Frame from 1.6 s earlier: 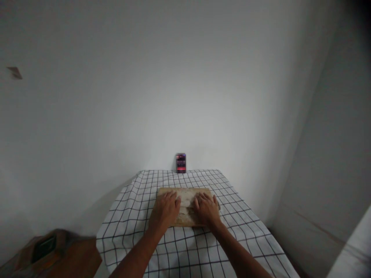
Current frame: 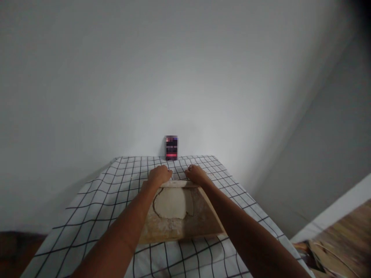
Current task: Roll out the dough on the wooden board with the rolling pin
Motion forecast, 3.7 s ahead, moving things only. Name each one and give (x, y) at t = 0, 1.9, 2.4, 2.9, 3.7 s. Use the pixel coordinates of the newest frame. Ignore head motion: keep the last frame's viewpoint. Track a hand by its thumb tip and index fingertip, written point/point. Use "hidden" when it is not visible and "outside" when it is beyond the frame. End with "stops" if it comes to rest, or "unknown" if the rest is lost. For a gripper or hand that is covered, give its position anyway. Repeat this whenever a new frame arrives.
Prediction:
left hand: (170, 171)/(167, 175) (170, 173)/(168, 178) (169, 183)/(167, 184) (171, 174)/(168, 179) (170, 181)/(168, 183)

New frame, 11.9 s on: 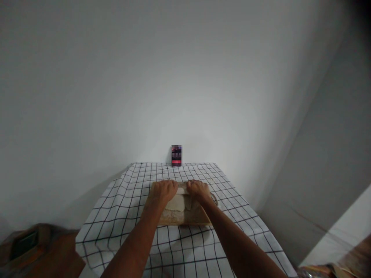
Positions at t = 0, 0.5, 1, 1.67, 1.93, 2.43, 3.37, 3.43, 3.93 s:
right hand: (191, 185)/(190, 188) (190, 190)/(189, 193) (190, 186)/(189, 189) (190, 186)/(189, 188) (189, 190)/(189, 193) (189, 188)/(189, 190) (188, 175)/(189, 178) (188, 176)/(190, 178) (189, 183)/(188, 186)

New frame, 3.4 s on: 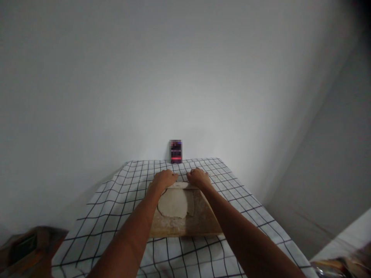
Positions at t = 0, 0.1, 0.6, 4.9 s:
left hand: (176, 175)/(173, 179) (176, 175)/(173, 180) (174, 181)/(173, 184) (172, 184)/(172, 186)
right hand: (189, 174)/(191, 176) (189, 174)/(191, 176) (190, 183)/(190, 185) (191, 187)/(190, 188)

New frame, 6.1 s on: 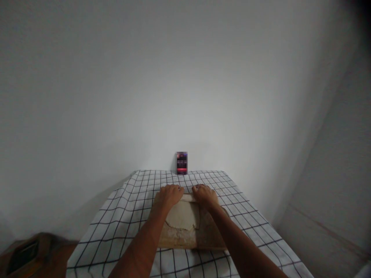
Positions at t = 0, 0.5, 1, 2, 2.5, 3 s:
wooden rolling pin: (188, 198) (187, 199) (187, 206) (184, 204) (184, 202) (184, 210)
left hand: (177, 191)/(178, 191) (177, 192)/(177, 195) (178, 206)/(180, 202) (175, 194)/(177, 193) unknown
right hand: (194, 190)/(194, 192) (197, 195)/(195, 195) (196, 208)/(193, 206) (194, 195)/(193, 198) (195, 195)/(193, 197) (196, 208)/(192, 208)

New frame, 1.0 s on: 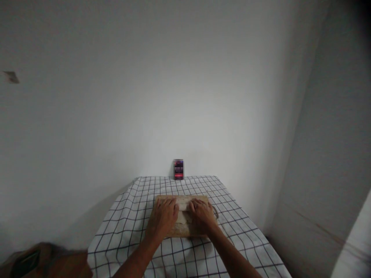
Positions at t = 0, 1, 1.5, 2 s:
left hand: (176, 206)/(177, 203) (173, 197)/(175, 197) unknown
right hand: (191, 208)/(189, 207) (190, 198)/(189, 201) (190, 198)/(189, 200) (190, 208)/(188, 209)

